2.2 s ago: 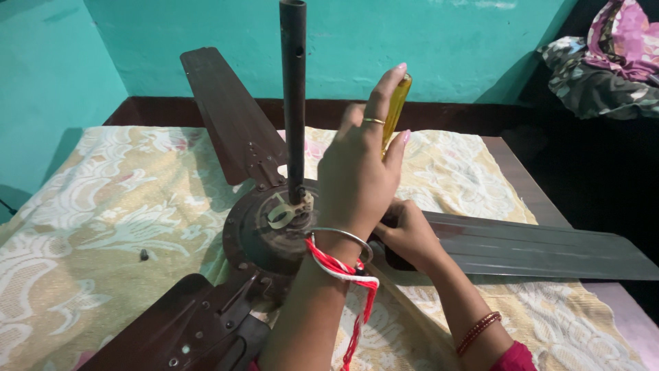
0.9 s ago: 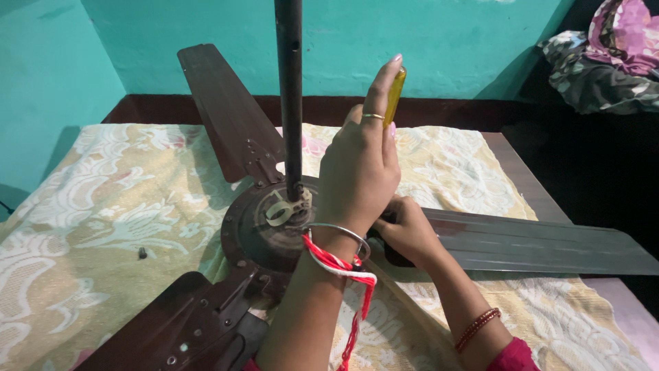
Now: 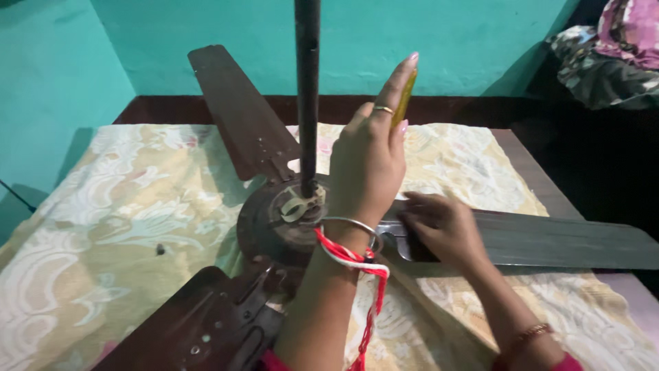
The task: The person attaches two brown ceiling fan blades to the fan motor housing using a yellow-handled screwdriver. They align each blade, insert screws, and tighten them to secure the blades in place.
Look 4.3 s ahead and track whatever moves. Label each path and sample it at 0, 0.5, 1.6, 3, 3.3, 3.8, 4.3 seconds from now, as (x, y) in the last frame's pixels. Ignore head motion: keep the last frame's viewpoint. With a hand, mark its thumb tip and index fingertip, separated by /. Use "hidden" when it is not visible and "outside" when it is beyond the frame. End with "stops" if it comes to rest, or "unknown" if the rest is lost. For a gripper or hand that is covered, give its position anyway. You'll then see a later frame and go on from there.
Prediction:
yellow-handled screwdriver: (401, 108) (395, 107) (406, 112) (387, 112) (390, 115) (390, 110) (390, 117)
brown fan blade: (525, 242) (522, 239) (538, 227) (531, 224) stops
left hand: (406, 121)/(406, 54) (401, 120)/(400, 52) (419, 128)/(421, 58) (402, 124)/(390, 55) (400, 123)/(398, 56) (399, 126)/(392, 56) (400, 131)/(394, 59)
right hand: (406, 217)/(404, 194) (499, 249)/(546, 246) (475, 236)/(471, 236) (479, 230)/(487, 225) stops

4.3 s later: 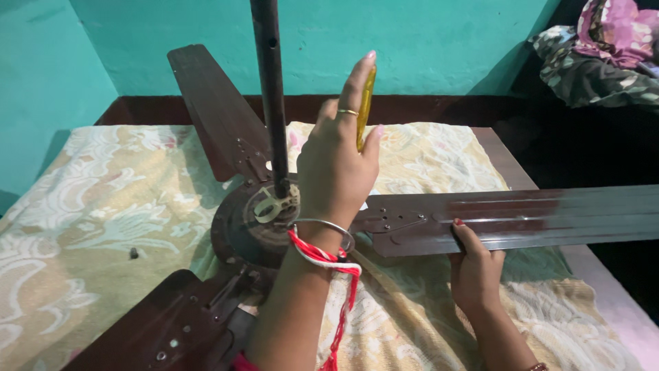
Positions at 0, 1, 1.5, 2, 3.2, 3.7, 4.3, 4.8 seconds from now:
right hand: (460, 225)/(471, 221) (459, 224)/(468, 221) (460, 225)/(469, 220) (459, 226)/(470, 220) (458, 225)/(468, 220) (454, 223)/(453, 226) (451, 224)/(442, 225) (448, 227)/(443, 228)

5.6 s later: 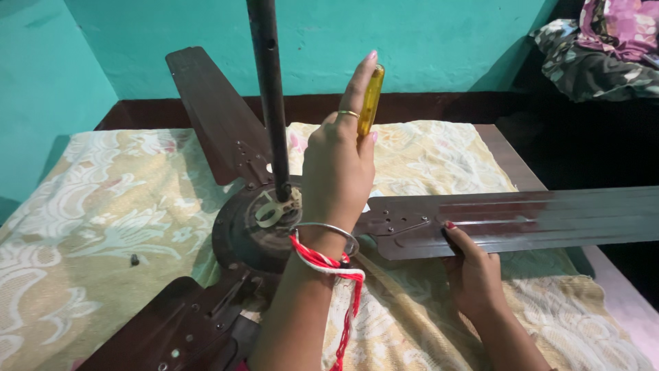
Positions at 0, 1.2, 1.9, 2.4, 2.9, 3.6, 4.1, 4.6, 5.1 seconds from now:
yellow-handled screwdriver: (369, 111) (370, 110) (383, 117) (405, 223) (411, 306) (394, 325) stops
brown fan blade: (508, 222) (511, 221) (512, 218) (516, 214) (509, 213) (508, 215) (509, 218) (508, 213) (492, 202)
left hand: (375, 128)/(366, 50) (378, 126)/(365, 54) (391, 132)/(387, 58) (385, 244)/(392, 225) (400, 324)/(403, 309) (357, 263)/(347, 218) (356, 261)/(347, 223) stops
right hand: (453, 230)/(452, 229) (455, 229)/(450, 232) (450, 227)/(447, 228) (451, 225)/(450, 226) (454, 225)/(449, 224) (443, 229)/(438, 227) (444, 231)/(442, 226) (446, 228)/(442, 225) (391, 275)/(414, 271)

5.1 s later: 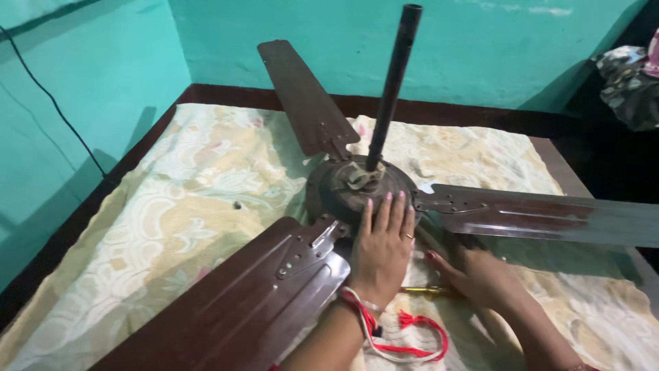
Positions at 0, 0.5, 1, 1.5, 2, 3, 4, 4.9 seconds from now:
yellow-handled screwdriver: (427, 291) (427, 291) (427, 291) (427, 291) (427, 291) (427, 291) (433, 273) (422, 107)
small dark screw: (237, 205) (237, 205) (241, 187) (245, 170) (371, 179) (454, 212) stops
left hand: (413, 237)/(409, 204) (417, 245)/(410, 211) (415, 249)/(410, 214) (419, 252)/(416, 216) (415, 243)/(413, 207) (421, 251)/(425, 237) (413, 278)/(422, 262) (438, 115)/(414, 65)
right hand: (434, 258)/(453, 262) (330, 225)/(324, 208) (258, 201)/(236, 207) (261, 182)/(244, 179) (380, 193)/(376, 175) (458, 221)/(461, 207) (463, 221)/(466, 208) (463, 217)/(463, 206)

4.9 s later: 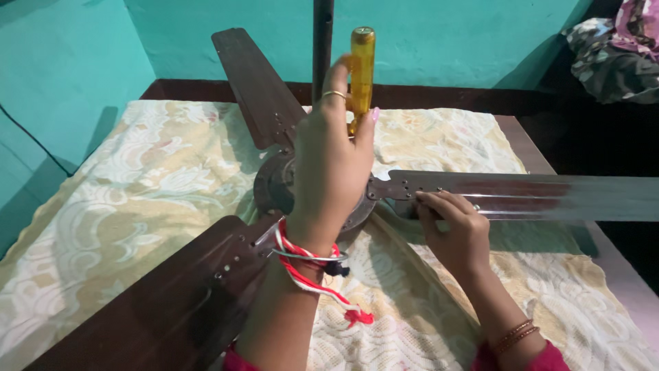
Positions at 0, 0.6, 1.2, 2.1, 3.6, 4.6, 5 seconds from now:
yellow-handled screwdriver: (360, 93) (386, 117) (379, 112) (386, 107) (404, 93) (411, 93) (412, 94)
left hand: (376, 101)/(342, 46) (391, 133)/(388, 54) (392, 123)/(376, 43) (397, 116)/(381, 44) (419, 103)/(412, 31) (414, 113)/(416, 39) (418, 114)/(416, 41)
right hand: (423, 205)/(422, 194) (394, 193)/(392, 180) (390, 202)/(386, 189) (384, 203)/(389, 193) (380, 200)/(382, 186) (384, 204)/(390, 195) (383, 204)/(388, 192)

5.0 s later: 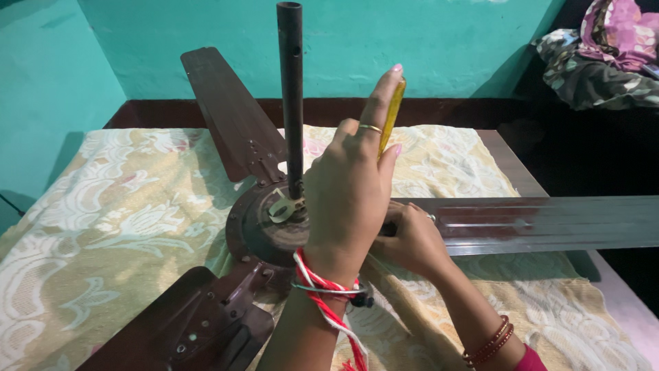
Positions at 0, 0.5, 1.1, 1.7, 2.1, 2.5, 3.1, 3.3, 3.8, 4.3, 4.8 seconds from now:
left hand: (396, 148)/(388, 75) (393, 140)/(387, 65) (390, 139)/(381, 65) (395, 135)/(389, 60) (393, 136)/(382, 62) (393, 139)/(392, 66) (397, 142)/(383, 75) (396, 135)/(387, 58) (394, 139)/(389, 64) (400, 147)/(387, 75) (396, 141)/(385, 72)

